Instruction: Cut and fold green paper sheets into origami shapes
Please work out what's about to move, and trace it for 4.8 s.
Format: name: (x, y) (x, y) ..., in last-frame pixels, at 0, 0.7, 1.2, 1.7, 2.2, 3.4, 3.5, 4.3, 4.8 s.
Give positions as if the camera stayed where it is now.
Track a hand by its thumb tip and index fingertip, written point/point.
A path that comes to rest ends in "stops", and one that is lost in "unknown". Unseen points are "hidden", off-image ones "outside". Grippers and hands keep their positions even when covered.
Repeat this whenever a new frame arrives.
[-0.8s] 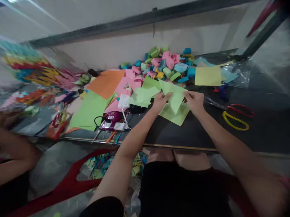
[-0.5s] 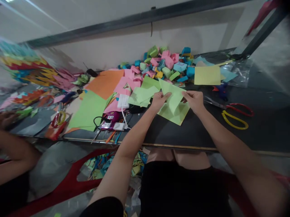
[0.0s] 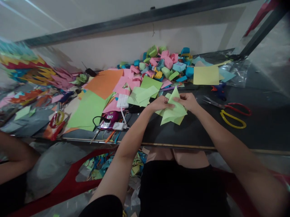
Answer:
light green paper folded into a triangle: (174, 108) (183, 98) (190, 92) (177, 108) (179, 109) (172, 85) (171, 85) (170, 95) (171, 94)
left hand: (176, 109)/(171, 109) (172, 106)/(169, 104) (167, 107)/(165, 105) (180, 102)/(174, 107) (181, 105)/(169, 110) unknown
right hand: (171, 100)/(172, 100) (185, 86)/(189, 92) (195, 81)/(202, 90) (177, 94)/(181, 98) (173, 99)/(178, 100) (182, 90)/(182, 92) (181, 90)/(182, 92) stops

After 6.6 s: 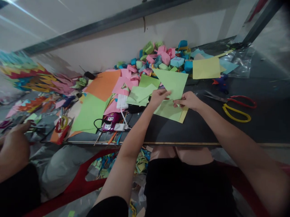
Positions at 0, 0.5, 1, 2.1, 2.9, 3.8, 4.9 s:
light green paper folded into a triangle: (174, 82) (155, 75) (164, 80) (172, 86) (181, 79) (181, 87) (178, 91)
left hand: (169, 89)/(166, 92) (167, 85)/(164, 92) (170, 86)/(168, 93) (161, 88)/(163, 84) (165, 91)/(167, 90) (174, 94)/(176, 96) (172, 95)/(176, 93)
right hand: (170, 103)/(174, 104) (173, 97)/(176, 99) (171, 97)/(176, 101) (178, 96)/(183, 98) (189, 86)/(194, 90) (180, 94)/(179, 96) (182, 93)/(183, 97)

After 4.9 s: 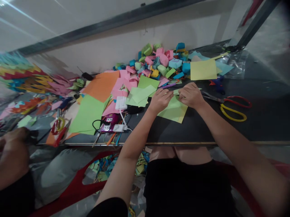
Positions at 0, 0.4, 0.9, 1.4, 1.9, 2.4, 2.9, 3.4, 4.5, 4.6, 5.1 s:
light green paper folded into a triangle: (177, 92) (177, 88) (174, 77) (184, 80) (168, 95) (175, 98) (176, 95) (175, 92) (176, 91) (175, 90) (170, 90)
left hand: (171, 95)/(174, 94) (165, 93)/(168, 92) (160, 89)/(162, 86) (178, 102)/(178, 97) (177, 99)/(180, 95) (172, 96)/(175, 95) (173, 97)/(176, 96) (168, 95)/(171, 94) (166, 94)/(169, 93) (165, 93)/(168, 92) (161, 93)/(165, 91)
right hand: (181, 94)/(182, 98) (189, 90)/(189, 92) (208, 77)/(210, 78) (180, 85)/(183, 93) (178, 93)/(175, 92) (178, 98)/(175, 87) (180, 97)/(178, 93) (181, 95)/(180, 92) (187, 94)/(186, 92) (188, 92)/(187, 91) (181, 92)/(182, 83)

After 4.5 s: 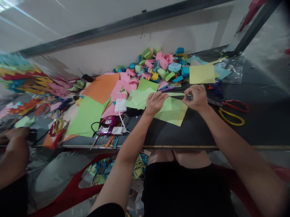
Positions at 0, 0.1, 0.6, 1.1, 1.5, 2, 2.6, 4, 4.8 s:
light green paper folded into a triangle: (175, 94) (174, 93) (170, 93) (172, 81) (174, 95) (175, 95) (174, 81) (162, 85) (154, 85)
left hand: (165, 97)/(168, 96) (164, 96)/(167, 95) (161, 96)/(164, 94) (161, 86)/(159, 85) (168, 91)/(165, 89) (169, 92)/(167, 93) (164, 85)/(162, 85) (178, 93)/(174, 99) (173, 91)/(171, 95)
right hand: (186, 97)/(185, 95) (187, 96)/(186, 94) (180, 95)/(181, 87) (176, 91)/(174, 97) (177, 92)/(177, 94) (183, 86)/(185, 90) (190, 78)/(190, 79) (176, 99)/(178, 103) (224, 113)/(227, 103)

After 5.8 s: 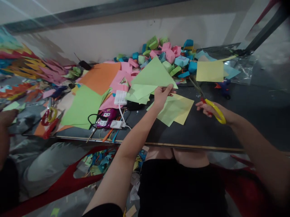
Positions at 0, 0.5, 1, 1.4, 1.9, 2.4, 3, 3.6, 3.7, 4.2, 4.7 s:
light green paper folded into a triangle: (155, 75) (154, 77) (159, 82) (159, 81) (158, 80) (159, 81) (158, 78) (157, 77) (157, 78) (156, 75) (154, 75)
large scissors with red and yellow handles: (207, 101) (191, 96) stops
left hand: (175, 81)/(174, 88) (174, 81)/(172, 86) (176, 82)/(174, 88) (177, 81)/(174, 88) (177, 83)/(174, 88) (177, 83)/(174, 88) (177, 83)/(174, 88) (177, 82)/(173, 87) (177, 82)/(173, 87) (170, 77)/(169, 84) (170, 79)/(170, 88)
right hand: (197, 105)/(200, 107) (179, 100)/(189, 104) (180, 102)/(190, 106) stops

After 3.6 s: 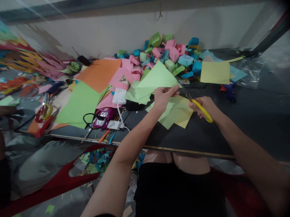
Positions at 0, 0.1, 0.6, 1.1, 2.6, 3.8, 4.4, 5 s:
light green paper folded into a triangle: (159, 77) (158, 78) (158, 74) (156, 74) (156, 75) (164, 78) stops
left hand: (180, 83)/(176, 88) (180, 83)/(176, 88) (172, 77)/(171, 85) (173, 79)/(172, 89) (173, 78)/(172, 85) (182, 83)/(178, 94) (182, 85)/(179, 92) (182, 84)/(180, 92)
right hand: (182, 104)/(194, 110) (183, 103)/(194, 110) (184, 103)/(194, 109) (183, 103)/(193, 109) (186, 105)/(192, 109) (188, 104)/(193, 107) (190, 102)/(193, 107) (185, 102)/(196, 107)

